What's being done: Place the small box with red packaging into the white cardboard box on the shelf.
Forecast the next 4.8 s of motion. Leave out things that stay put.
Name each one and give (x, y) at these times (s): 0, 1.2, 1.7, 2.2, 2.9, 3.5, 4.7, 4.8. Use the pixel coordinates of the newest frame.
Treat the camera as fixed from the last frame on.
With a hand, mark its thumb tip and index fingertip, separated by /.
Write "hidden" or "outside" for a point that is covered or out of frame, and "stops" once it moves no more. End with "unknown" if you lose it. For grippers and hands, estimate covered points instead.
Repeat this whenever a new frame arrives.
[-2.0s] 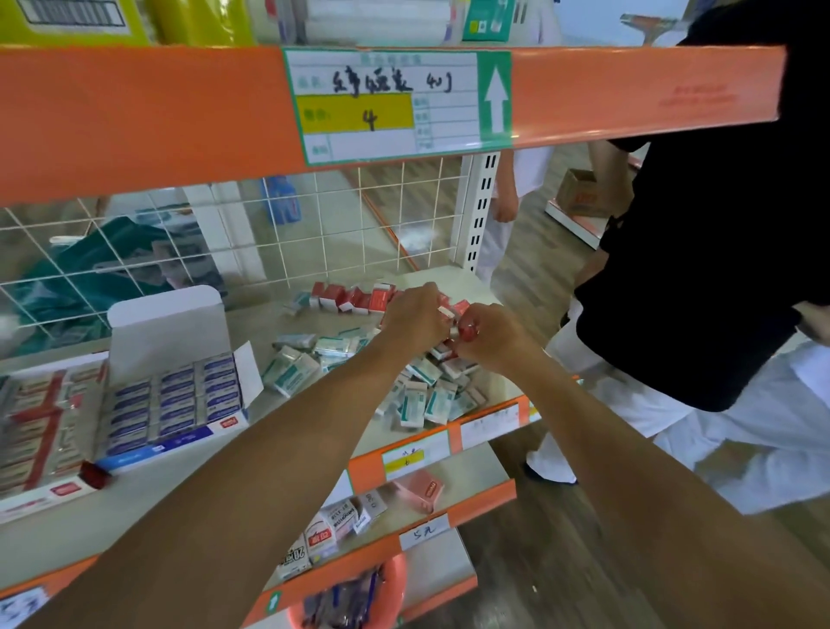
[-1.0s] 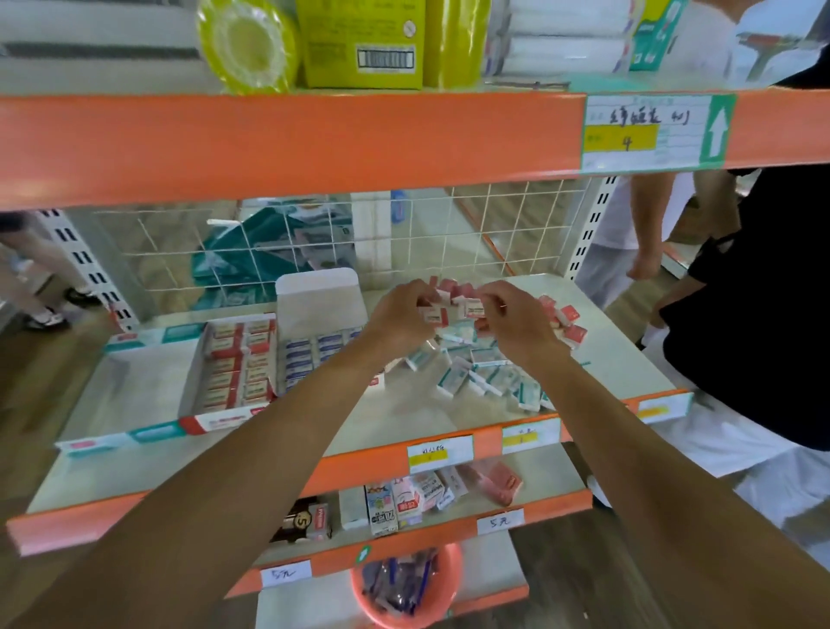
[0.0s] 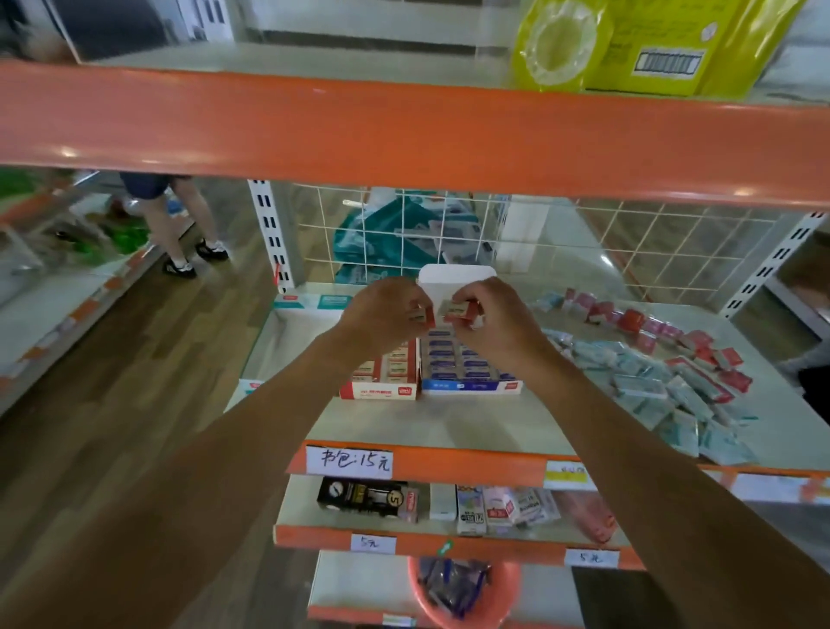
small red box: (421, 315) (375, 334) (374, 336) hidden hidden hidden hidden hidden
small red box: (460, 311) (398, 332) (398, 336) hidden hidden hidden hidden hidden
left hand: (434, 324)/(431, 305) (372, 334)/(381, 317) (370, 335)/(380, 316) (425, 302)/(430, 284) (598, 313)/(612, 294) (690, 347)/(701, 328) (743, 394)/(757, 393) (745, 395)/(759, 396)
right hand: (453, 326)/(456, 303) (394, 334)/(396, 320) (391, 334)/(400, 324) (450, 312)/(459, 289) (637, 332)/(645, 312) (748, 374)/(742, 360) (763, 403)/(766, 403) (764, 404)/(766, 404)

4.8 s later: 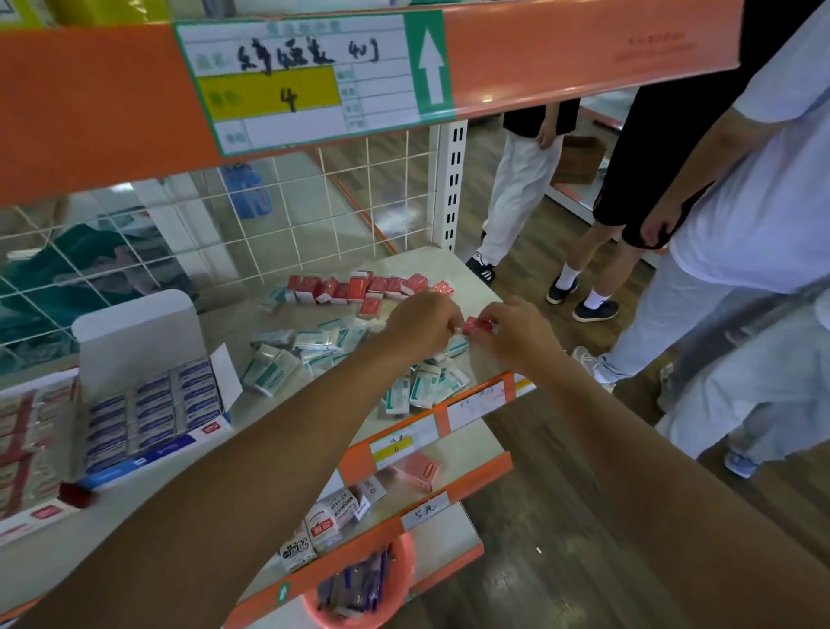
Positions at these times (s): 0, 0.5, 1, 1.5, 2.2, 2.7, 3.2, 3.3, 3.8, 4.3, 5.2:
small red box: hidden hidden (425, 294) (318, 314) (175, 359) (33, 406) outside outside (2, 468) (6, 469) hidden
small red box: (477, 327) (484, 327) (449, 298) (370, 310) (250, 335) (117, 376) (19, 415) (1, 420) (23, 452) (42, 452) hidden
left hand: (449, 325)/(462, 319) (458, 329)/(461, 308) (427, 312)/(428, 280) (310, 336)/(328, 301) (166, 376)/(179, 343) (52, 420)/(33, 390) outside outside outside outside/(2, 429) (55, 378)/(43, 346)
right hand: (470, 324)/(478, 321) (470, 328)/(486, 312) (445, 306)/(448, 289) (376, 328)/(356, 298) (253, 352)/(223, 318) (109, 395)/(81, 364) (1, 442)/outside outside (15, 467)/(9, 441) (39, 454)/(22, 435) (97, 386)/(115, 341)

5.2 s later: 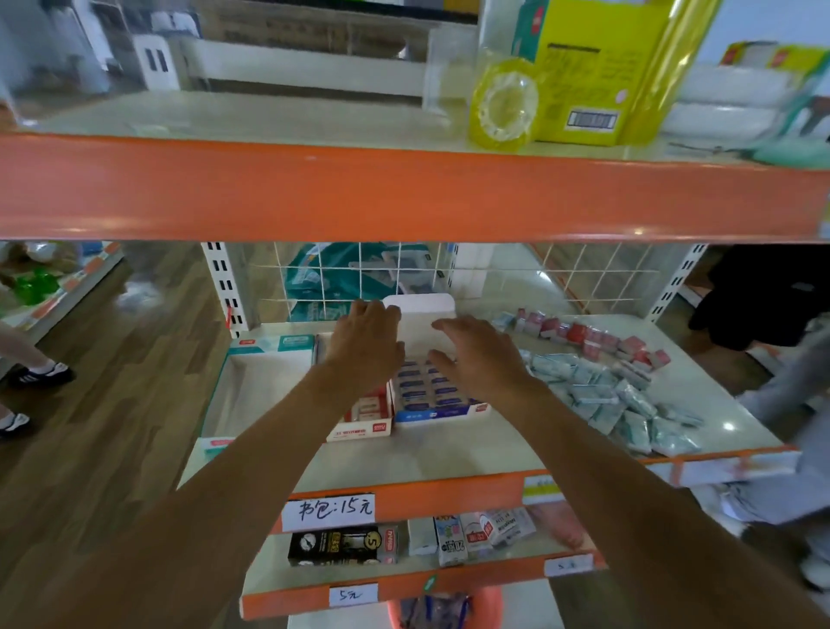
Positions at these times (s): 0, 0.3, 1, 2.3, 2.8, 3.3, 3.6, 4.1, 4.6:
small red box: hidden hidden hidden (605, 346) (591, 345) (533, 349) (497, 344) (410, 357) (351, 378)
small red box: hidden hidden hidden (663, 376) (636, 352) (591, 352) (552, 350) (463, 351) (397, 365)
left hand: (405, 336)/(396, 311) (478, 334)/(472, 307) (614, 345)/(611, 325) (609, 359)/(602, 338) (600, 366)/(593, 344) (537, 360)/(540, 341) (505, 360)/(507, 330) (423, 368)/(425, 341) (361, 389)/(364, 371)
right hand: (428, 350)/(435, 321) (511, 350)/(517, 324) (652, 372)/(654, 353) (661, 388)/(656, 361) (635, 352)/(625, 340) (586, 365)/(582, 335) (554, 364)/(538, 334) (455, 366)/(448, 341) (378, 382)/(376, 358)

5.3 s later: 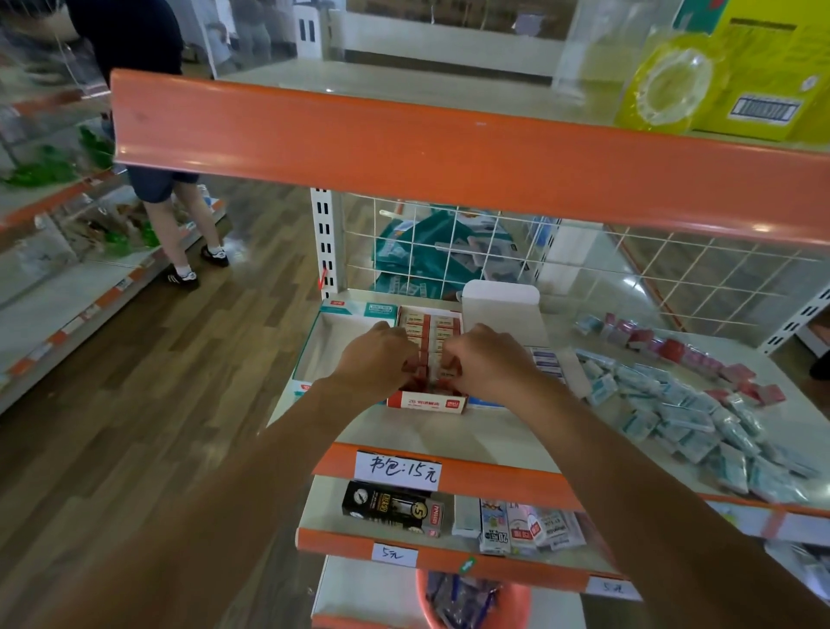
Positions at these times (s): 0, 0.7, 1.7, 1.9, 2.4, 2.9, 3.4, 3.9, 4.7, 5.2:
small red box: hidden hidden hidden hidden hidden hidden (751, 384) (690, 354) (548, 331) (486, 340)
small red box: hidden hidden hidden hidden hidden (754, 392) (781, 406) (727, 371) (595, 340) (529, 340)
left hand: (416, 363)/(419, 351) (425, 362)/(426, 350) (680, 359)/(675, 338) (714, 370)/(703, 353) (720, 384)/(718, 375) (740, 397)/(727, 384) (753, 394)/(742, 374) (691, 366)/(689, 350) (539, 350)/(548, 319) (492, 352)/(490, 332)
right hand: (450, 373)/(444, 360) (435, 370)/(441, 347) (712, 374)/(704, 345) (757, 391)/(741, 368) (778, 400)/(755, 399) (773, 401)/(762, 388) (777, 413)/(774, 398) (730, 373)/(711, 357) (588, 355)/(584, 325) (524, 341)/(525, 329)

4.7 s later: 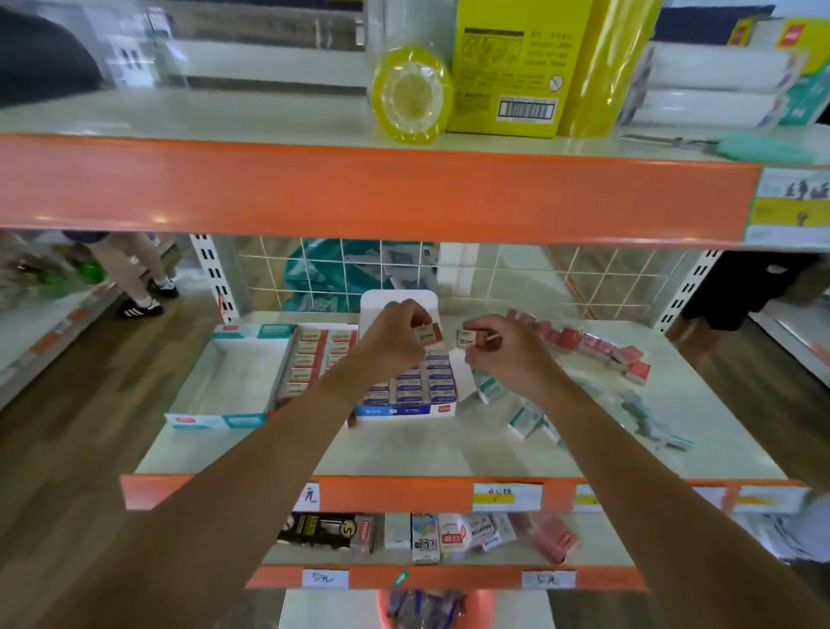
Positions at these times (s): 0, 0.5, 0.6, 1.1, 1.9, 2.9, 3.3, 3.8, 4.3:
small red box: (428, 335) (363, 351) (349, 353) (295, 382) (282, 390) (299, 393) (295, 402) hidden hidden
small red box: (472, 338) (403, 346) (388, 348) (328, 367) (320, 394) (332, 389) (329, 402) hidden hidden
left hand: (421, 354)/(429, 322) (371, 362)/(366, 342) (359, 366)/(352, 349) (296, 399)/(306, 380) (292, 398)/(303, 392) (302, 385)/(312, 374) (327, 351)/(333, 338) (452, 334)/(455, 316) (579, 355)/(578, 336)
right hand: (466, 354)/(464, 325) (401, 347)/(400, 335) (386, 350)/(387, 338) (326, 365)/(326, 357) (320, 380)/(323, 376) (316, 400)/(328, 369) (337, 360)/(351, 335) (481, 346)/(491, 320) (614, 366)/(615, 345)

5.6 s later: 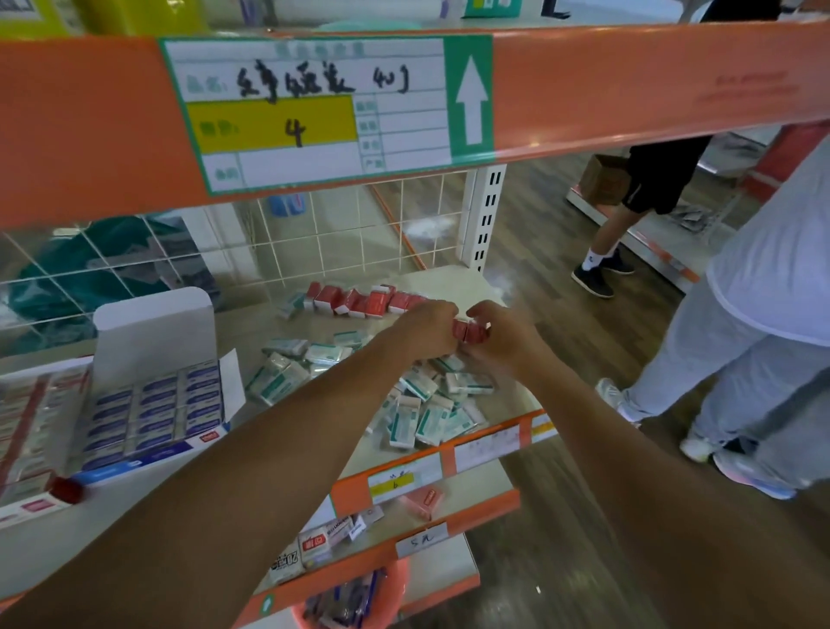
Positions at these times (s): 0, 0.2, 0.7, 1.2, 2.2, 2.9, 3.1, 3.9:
small red box: (460, 331) (462, 331) (388, 310) (259, 321) (30, 378) outside outside (23, 382)
small red box: (476, 332) (479, 333) (413, 307) (287, 317) (93, 363) (15, 386) (39, 377) (66, 376)
left hand: (452, 342)/(453, 326) (455, 345)/(457, 315) (393, 338)/(393, 295) (271, 358)/(265, 308) (38, 393)/(38, 363) outside outside (11, 379)/(23, 363)
right hand: (459, 346)/(469, 315) (464, 346)/(469, 313) (397, 325)/(397, 284) (300, 326)/(287, 309) (78, 382)/(100, 353) (4, 391)/(23, 378) (29, 390)/(43, 371) (54, 374)/(71, 365)

